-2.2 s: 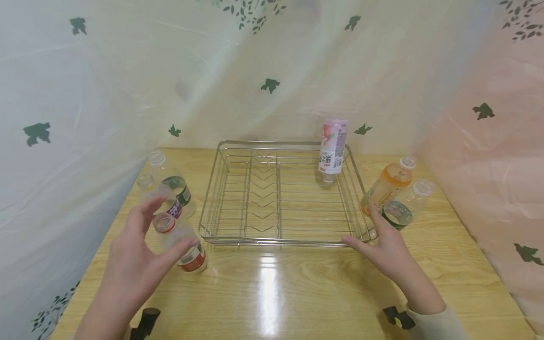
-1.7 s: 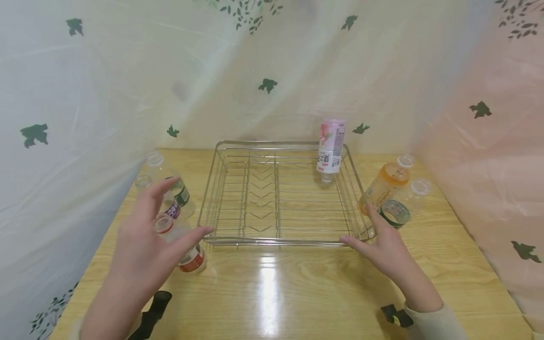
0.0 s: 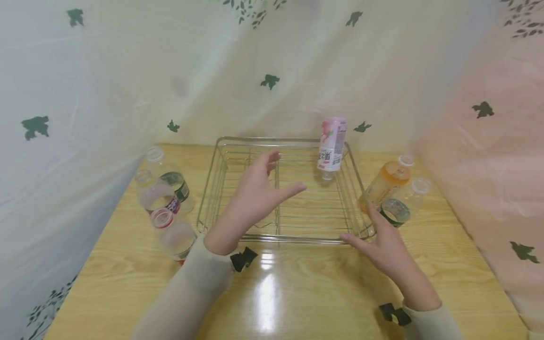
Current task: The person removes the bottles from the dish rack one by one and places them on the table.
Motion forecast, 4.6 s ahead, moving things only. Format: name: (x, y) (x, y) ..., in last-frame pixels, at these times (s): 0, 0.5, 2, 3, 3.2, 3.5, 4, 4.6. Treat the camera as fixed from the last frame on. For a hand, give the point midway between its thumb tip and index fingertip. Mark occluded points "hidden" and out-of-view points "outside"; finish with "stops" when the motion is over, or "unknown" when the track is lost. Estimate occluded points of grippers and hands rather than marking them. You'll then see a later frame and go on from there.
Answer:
pink peach drink bottle: (332, 147) (332, 147) (332, 146) (336, 142) (337, 140) (337, 140) (345, 148) (329, 174)
left hand: (294, 167) (315, 151) (336, 156) (336, 157) (336, 158) (331, 159) (335, 164) (307, 178)

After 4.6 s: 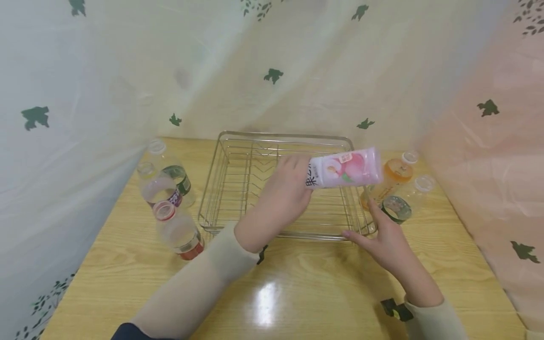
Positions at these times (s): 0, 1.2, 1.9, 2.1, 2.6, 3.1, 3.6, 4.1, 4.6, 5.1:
pink peach drink bottle: (332, 171) (315, 203) (322, 215) (324, 216) (368, 208) (404, 224) (401, 235) (395, 237) (394, 240) (396, 242)
left hand: (309, 174) (292, 196) (308, 204) (310, 204) (271, 210) (254, 226) (250, 229) stops
right hand: (358, 212) (349, 212) (337, 219) (340, 219) (377, 217) (397, 237) (392, 245) (385, 246) (386, 249) (390, 248)

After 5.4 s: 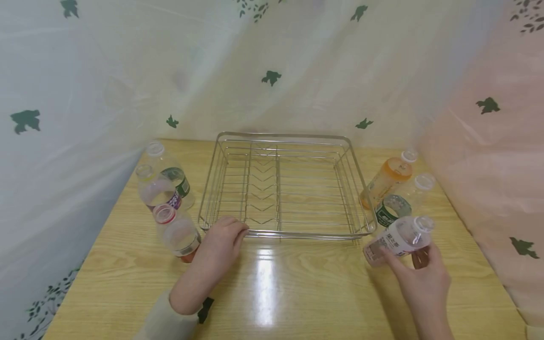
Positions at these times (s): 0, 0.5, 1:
right hand: (398, 240) (421, 232) (438, 221)

